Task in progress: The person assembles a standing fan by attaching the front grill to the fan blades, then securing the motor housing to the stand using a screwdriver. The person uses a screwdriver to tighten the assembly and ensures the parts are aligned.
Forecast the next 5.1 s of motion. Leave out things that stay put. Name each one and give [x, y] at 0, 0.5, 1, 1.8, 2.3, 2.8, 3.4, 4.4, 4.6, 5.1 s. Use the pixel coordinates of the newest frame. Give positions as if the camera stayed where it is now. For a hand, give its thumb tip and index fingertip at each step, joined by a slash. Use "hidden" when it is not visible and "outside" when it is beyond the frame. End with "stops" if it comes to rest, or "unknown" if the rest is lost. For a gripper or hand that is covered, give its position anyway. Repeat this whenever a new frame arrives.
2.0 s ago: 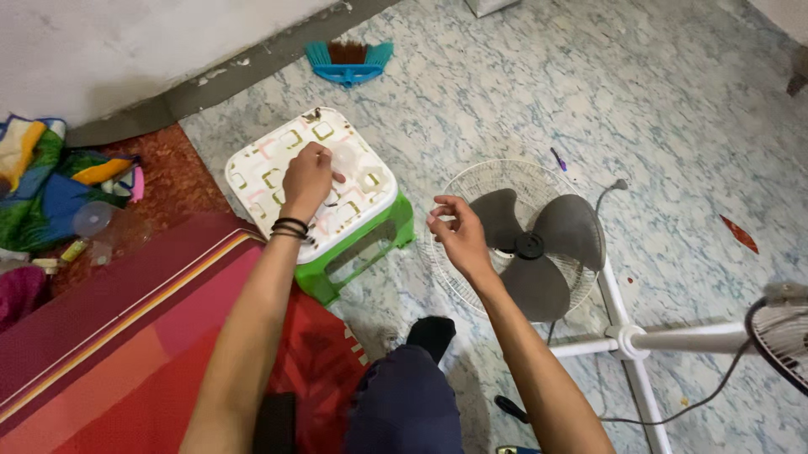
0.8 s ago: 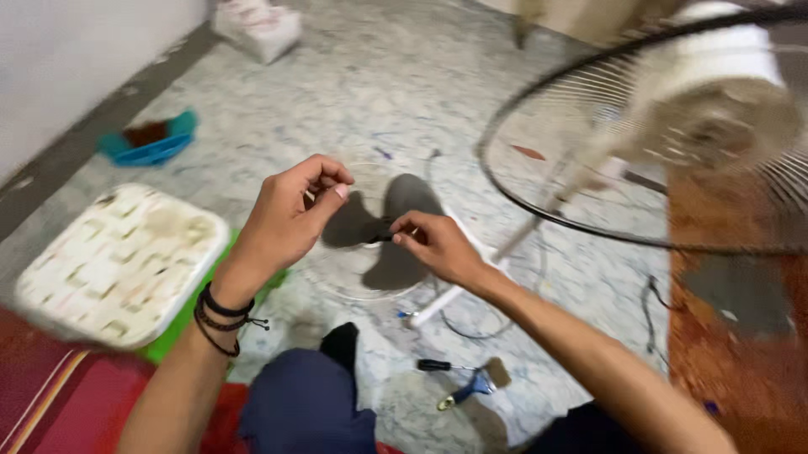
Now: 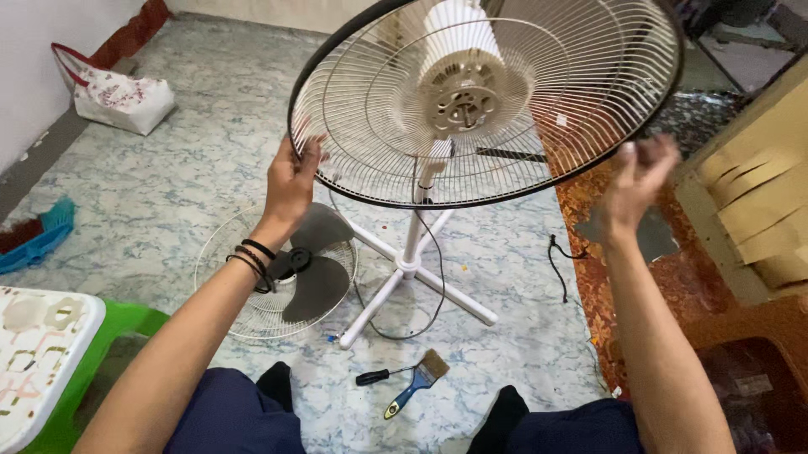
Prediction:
black-rimmed wire fan grill: [477, 98] [477, 92] [477, 135] [256, 158] [258, 186] [247, 172] [285, 192] [324, 278] [329, 270] [393, 317]
left hand: [315, 143]/[312, 123] [301, 133]/[313, 125] [302, 169]/[318, 166] [71, 215]/[113, 219] [87, 236]/[121, 247] [95, 229]/[130, 239] [149, 258]/[166, 260] [179, 308]/[175, 335] [179, 300]/[194, 321] [240, 348]/[224, 383]
right hand: [627, 137]/[661, 129] [623, 150]/[614, 154] [666, 169]/[651, 171] [416, 200]/[454, 127] [385, 227]/[392, 198] [367, 213]/[375, 187] [407, 238]/[406, 208] [441, 297]/[429, 300] [445, 290]/[435, 290] [526, 324]/[520, 330]

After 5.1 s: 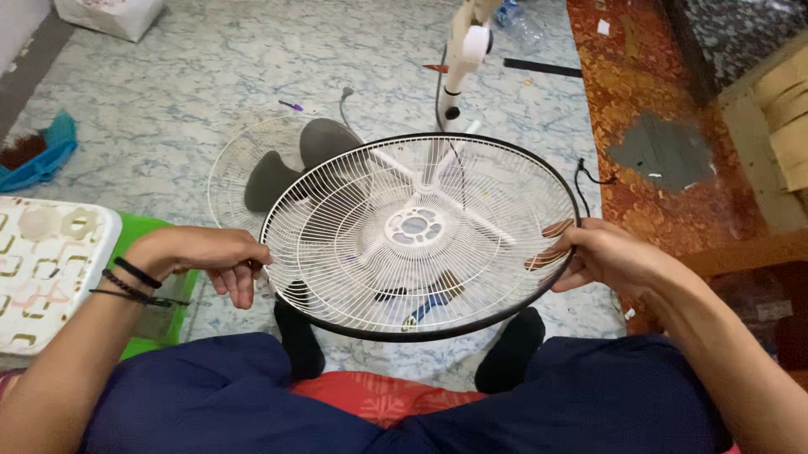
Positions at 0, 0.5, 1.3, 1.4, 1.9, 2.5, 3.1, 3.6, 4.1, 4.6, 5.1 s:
black-rimmed wire fan grill: [417, 231] [383, 210] [291, 138] [292, 145] [297, 154] [299, 146] [306, 168] [300, 170] stops
left hand: [265, 256]/[252, 290] [245, 218]/[250, 242] [255, 222]/[243, 210] [256, 226]/[245, 215] [258, 232]/[254, 229] [286, 252]/[272, 249] [277, 267]/[270, 258] [257, 246]/[246, 239] [256, 241]/[248, 235] [247, 237]/[249, 242] [251, 238]/[253, 251]
right hand: [558, 236]/[549, 244] [501, 228]/[492, 242] [365, 177]/[372, 158] [364, 179]/[370, 164] [368, 188]/[374, 174] [388, 181]/[392, 154] [385, 195]/[391, 167] [374, 197]/[382, 180] [369, 194]/[375, 182] [371, 177]/[381, 172] [367, 182]/[376, 183]

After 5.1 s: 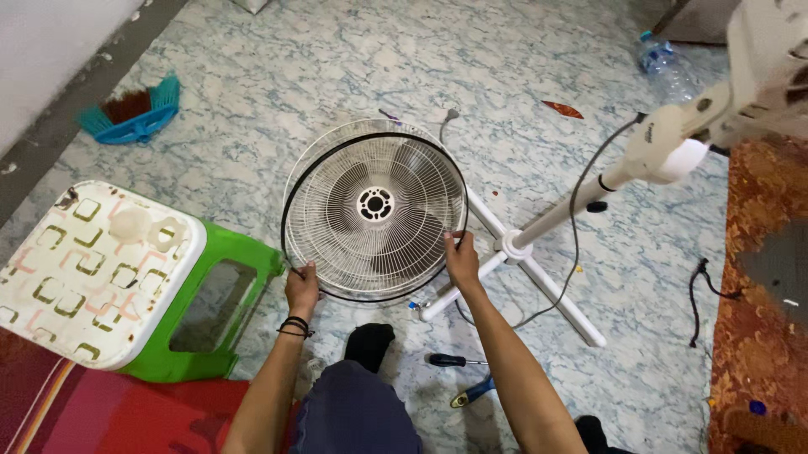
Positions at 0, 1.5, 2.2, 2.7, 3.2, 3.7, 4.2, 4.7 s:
black-rimmed wire fan grill: [375, 212] [393, 233] stops
left hand: [313, 261]/[311, 273] [488, 234]/[457, 232] [701, 128]/[668, 113] [774, 92]/[729, 10] [732, 80]/[740, 22] [756, 106]/[766, 24] [793, 66]/outside outside
right hand: [447, 234]/[455, 235] [605, 230]/[604, 252] [770, 208]/[750, 196] outside outside outside [794, 127]/outside [793, 131]/outside

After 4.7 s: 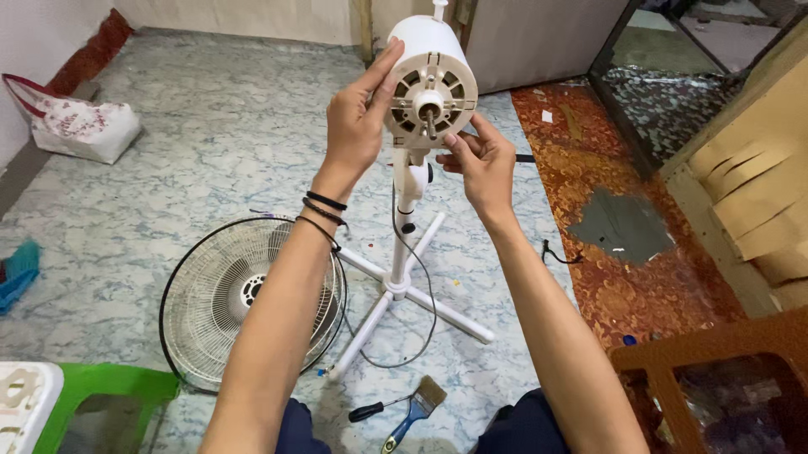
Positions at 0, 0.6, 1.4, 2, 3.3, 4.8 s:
blue-handled paintbrush: [418, 410] [418, 410] [418, 410] hidden [382, 195] [455, 72]
left hand: [397, 78]/[400, 44] [327, 112]/[323, 111] [386, 240]/[372, 229] [384, 297]/[382, 294] [338, 105]/[396, 92] [398, 117]/[384, 79]
right hand: [449, 134]/[455, 106] [496, 140]/[482, 161] [433, 335]/[434, 333] [420, 382]/[421, 368] [404, 201]/[405, 195] [485, 94]/[484, 101]

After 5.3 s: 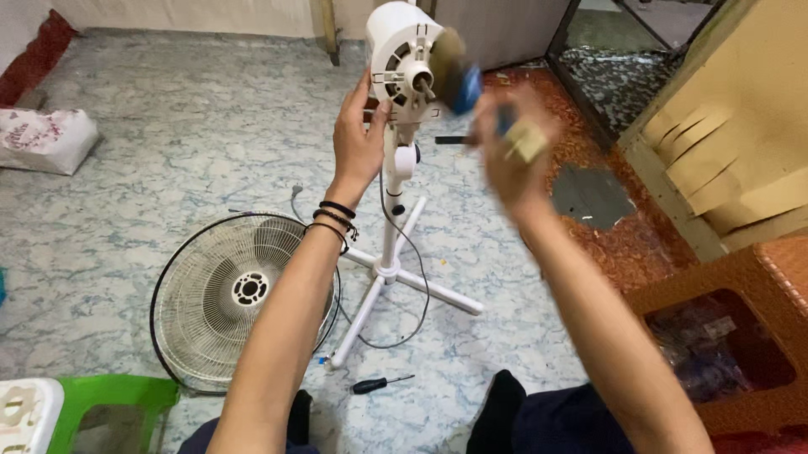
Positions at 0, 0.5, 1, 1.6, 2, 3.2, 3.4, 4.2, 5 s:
white fan stand with motor: [398, 183] [397, 187] [396, 174] [394, 177] [394, 177] [394, 177] [396, 167] [389, 177] [394, 179]
blue-handled paintbrush: [477, 93] [429, 175] [474, 214] [447, 338] [441, 352] [434, 348] stops
left hand: [387, 103]/[370, 64] [393, 103]/[373, 62] [383, 123]/[367, 91] [403, 331]/[399, 333] [402, 373]/[400, 364] [385, 151]/[371, 129] [397, 143]/[376, 113] [403, 163]/[390, 118] [413, 156]/[390, 122]
right hand: [483, 101]/[477, 115] [426, 181]/[426, 177] [476, 211]/[480, 215] [441, 366]/[438, 353] [435, 392]/[431, 370] [400, 176]/[425, 138] [392, 162]/[415, 123] [396, 177]/[412, 137] [391, 167]/[414, 131]

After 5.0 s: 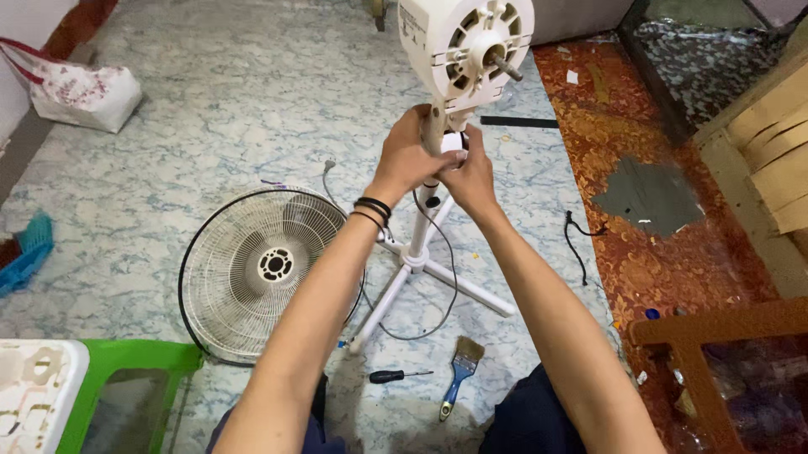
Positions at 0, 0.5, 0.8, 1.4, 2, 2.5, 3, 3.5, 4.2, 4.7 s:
white fan stand with motor: [432, 177] [433, 177] [447, 188] [459, 195] stops
left hand: [456, 153]/[434, 110] [422, 160]/[422, 122] [448, 173]/[445, 125] [446, 184]/[448, 157] [442, 211]/[445, 199] stops
right hand: [429, 163]/[461, 123] [429, 168]/[448, 133] [449, 180]/[467, 150] [491, 192]/[496, 172] [464, 204]/[447, 222] [462, 202]/[448, 212] [457, 209]/[453, 219] [449, 217]/[463, 213] [460, 207]/[453, 216] [465, 204]/[453, 216]

